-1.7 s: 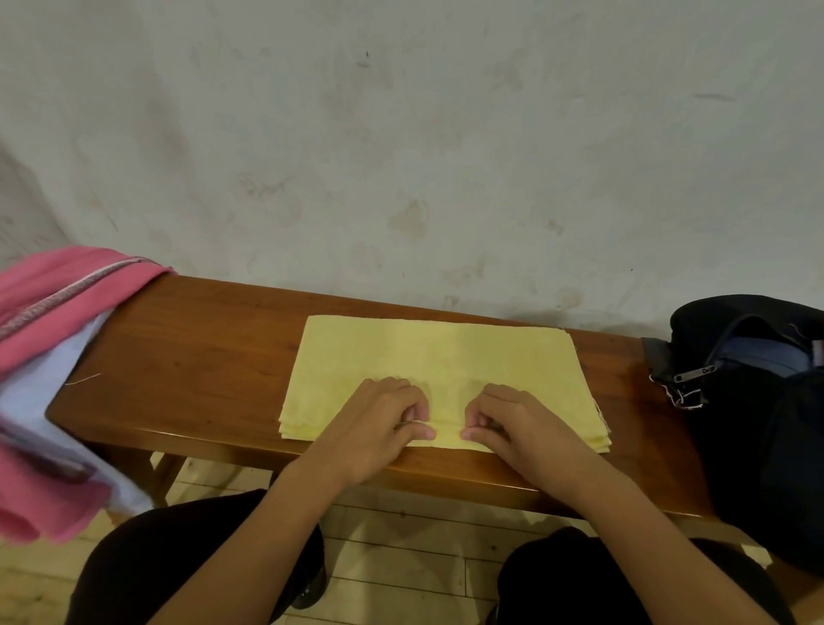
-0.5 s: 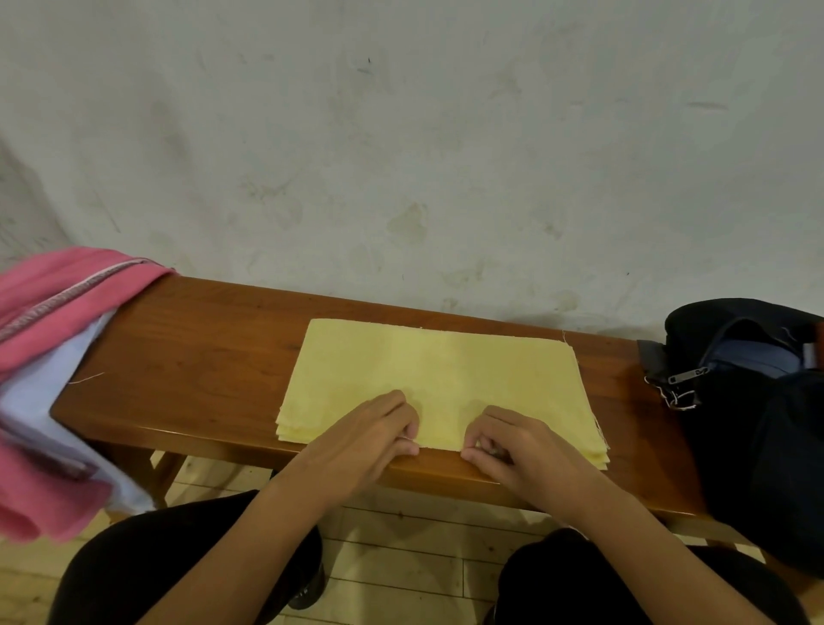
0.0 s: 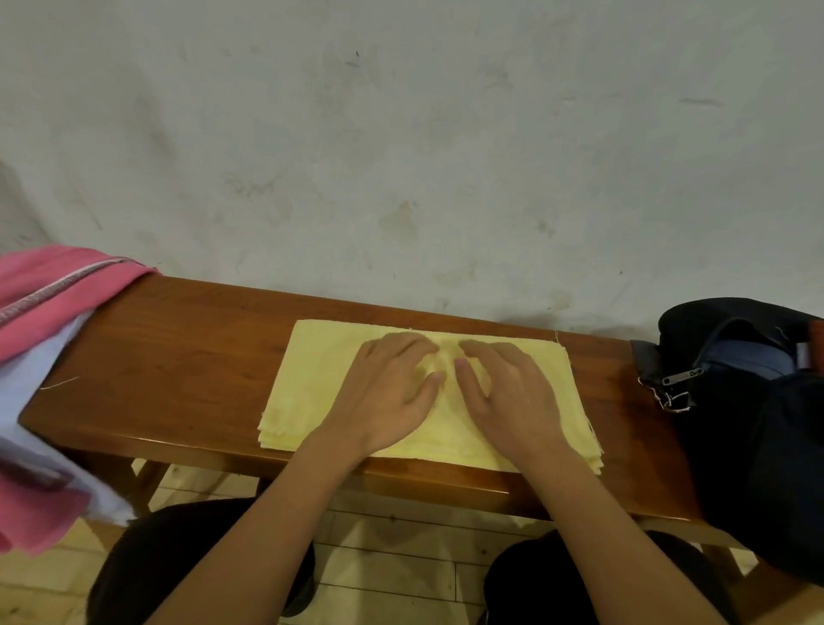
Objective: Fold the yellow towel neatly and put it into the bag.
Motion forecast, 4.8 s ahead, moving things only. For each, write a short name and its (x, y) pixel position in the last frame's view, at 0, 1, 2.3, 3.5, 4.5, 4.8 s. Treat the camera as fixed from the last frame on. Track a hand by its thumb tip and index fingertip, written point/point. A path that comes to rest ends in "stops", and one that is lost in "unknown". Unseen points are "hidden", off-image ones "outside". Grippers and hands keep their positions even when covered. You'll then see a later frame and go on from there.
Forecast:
yellow towel: (435, 393) (435, 393) (435, 393) (413, 392) (341, 388) (320, 383)
left hand: (441, 369)/(441, 348) (377, 364)/(359, 318) (362, 361)/(349, 320) (325, 352)/(299, 327) (282, 309)/(301, 267) (288, 285)/(303, 250)
right hand: (461, 356)/(462, 346) (505, 374)/(524, 337) (489, 374)/(503, 335) (439, 377)/(454, 330) (360, 410)/(397, 333) (345, 386)/(366, 334)

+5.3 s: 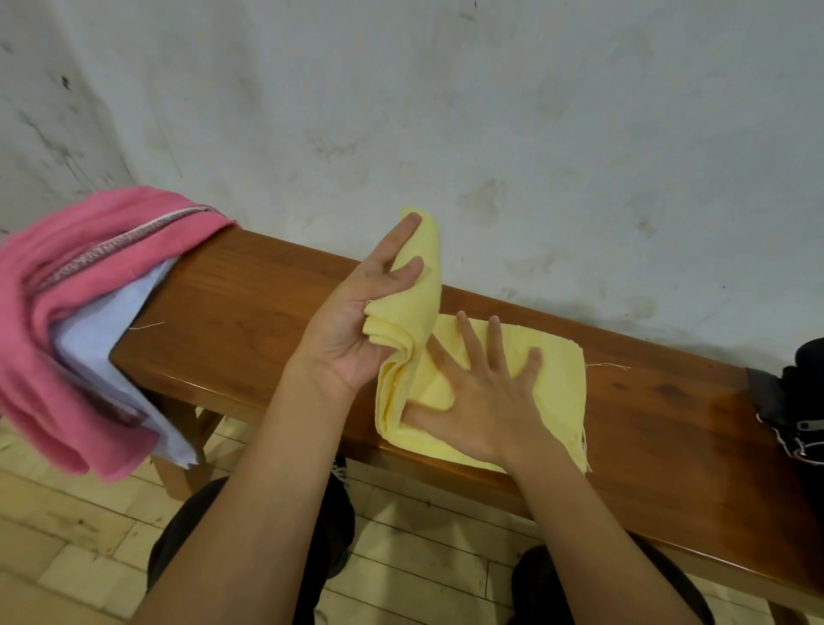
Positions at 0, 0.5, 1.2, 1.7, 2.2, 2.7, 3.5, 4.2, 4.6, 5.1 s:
yellow towel: (415, 367) (446, 369) (496, 389) (494, 387) (503, 397) (508, 434) (513, 464) (517, 466) (520, 454) (531, 447)
left hand: (429, 268)/(432, 225) (455, 281)/(448, 227) (532, 353)/(532, 287) (586, 389)/(578, 321) (585, 354)/(581, 327) (481, 351)/(470, 341) (526, 357)/(532, 350) (521, 348)/(519, 348) (505, 329)/(498, 333) (502, 326)/(508, 328)
right hand: (399, 405)/(426, 325) (454, 380)/(472, 319) (539, 374)/(544, 332) (566, 391)/(559, 335) (583, 370)/(586, 358) (563, 386)/(581, 389) (562, 400)/(596, 415) (586, 409)/(590, 404) (597, 393)/(593, 381) (616, 378)/(605, 374)

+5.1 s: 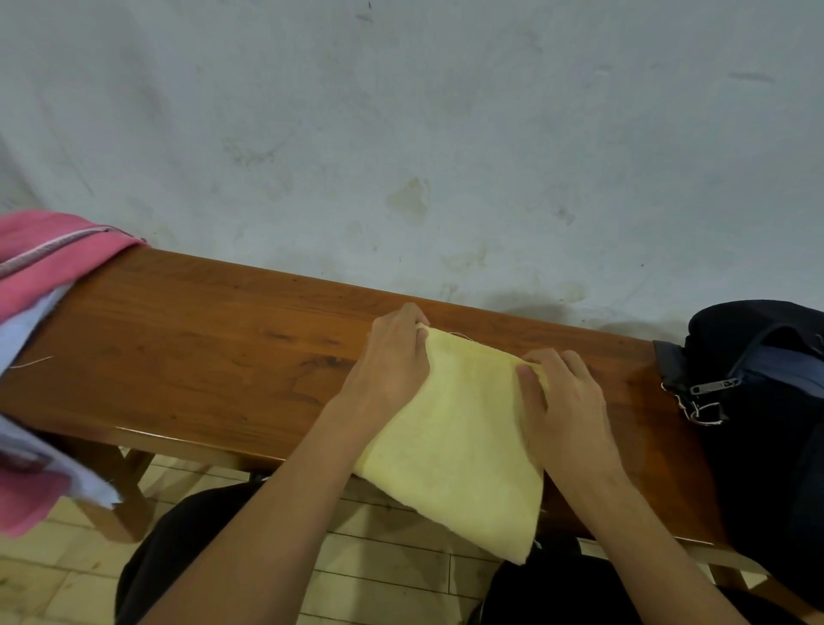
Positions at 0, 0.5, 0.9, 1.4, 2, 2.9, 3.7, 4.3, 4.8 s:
yellow towel: (460, 441) (462, 441) (451, 441) (454, 439) (460, 442) (487, 403) (491, 414) (505, 402) (506, 361)
left hand: (419, 324)/(426, 325) (424, 326)/(429, 320) (432, 335)/(448, 335) (431, 330)/(439, 328) (433, 333)/(439, 312) (503, 386)/(503, 336) (494, 363)/(493, 317) (445, 339)/(411, 332) (474, 338)/(475, 357)
right hand: (526, 365)/(519, 362) (515, 378)/(524, 377) (501, 385)/(523, 351) (526, 368)/(528, 381) (529, 377)/(531, 375) (511, 384)/(512, 336) (507, 386)/(523, 363) (541, 366)/(556, 374) (535, 343)/(511, 330)

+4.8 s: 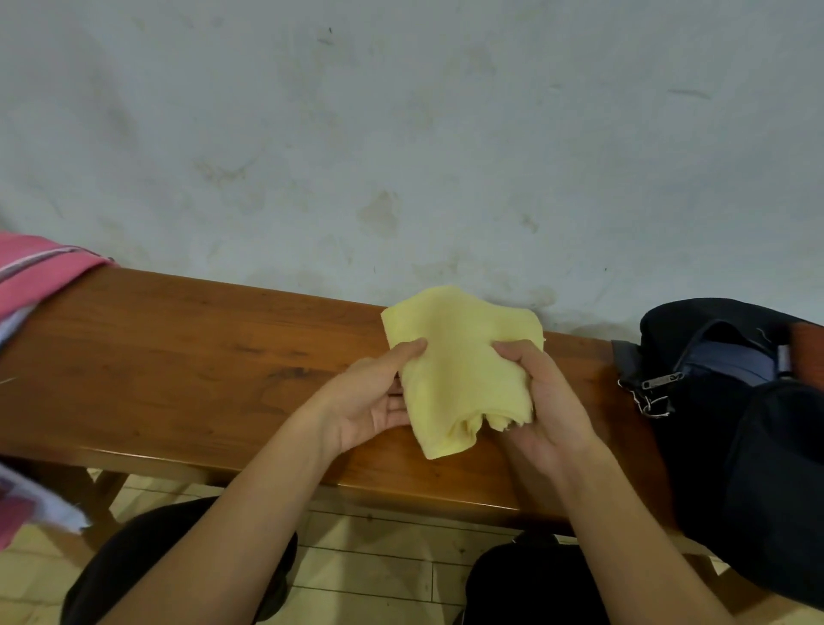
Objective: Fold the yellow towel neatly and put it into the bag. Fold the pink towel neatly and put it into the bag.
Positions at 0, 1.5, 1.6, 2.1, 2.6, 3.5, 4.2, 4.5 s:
yellow towel: (461, 365) outside outside outside outside hidden hidden hidden
pink towel: (18, 247) (18, 247) (18, 247) (18, 247) (18, 247) (18, 247) (18, 247) outside
left hand: (433, 344)/(437, 363) outside outside outside outside (146, 240)/(179, 297) outside outside
right hand: (488, 346)/(469, 335) outside outside outside outside (193, 209)/(251, 252) outside outside

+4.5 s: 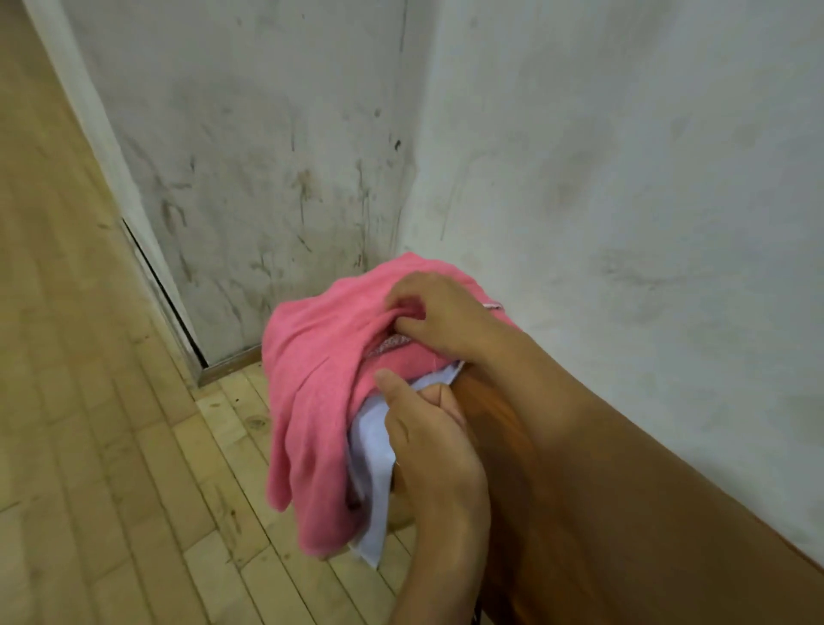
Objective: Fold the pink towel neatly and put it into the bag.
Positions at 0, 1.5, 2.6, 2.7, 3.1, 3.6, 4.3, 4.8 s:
pink towel: (337, 338) (740, 608) outside outside outside outside outside outside
left hand: (380, 355)/(465, 399) (679, 435)/(709, 470) (655, 513)/(618, 507) (644, 530)/(577, 541) outside outside outside outside
right hand: (398, 322)/(385, 311) outside outside outside outside outside outside outside

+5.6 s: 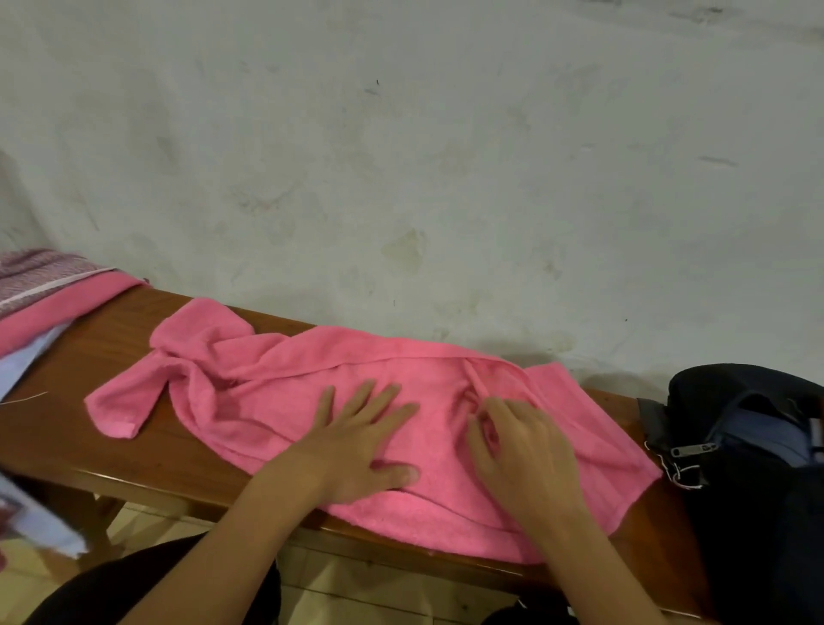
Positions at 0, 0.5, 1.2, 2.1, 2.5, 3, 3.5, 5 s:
pink towel: (393, 428) (385, 436) (386, 438) (392, 441) (407, 433) (406, 435) (419, 428) (387, 437)
left hand: (419, 474)/(419, 396) (459, 438)/(443, 384) (480, 502)/(492, 401) (484, 481)/(472, 388) (511, 442)/(498, 373) (509, 443)/(494, 377) (372, 404)/(365, 404) (98, 380)/(111, 349)
right hand: (479, 422)/(483, 432) (503, 425)/(505, 416) (516, 415)/(531, 364) (525, 448)/(565, 410) (562, 431)/(595, 399) (537, 429)/(568, 392) (392, 444)/(381, 424) (265, 465)/(275, 404)

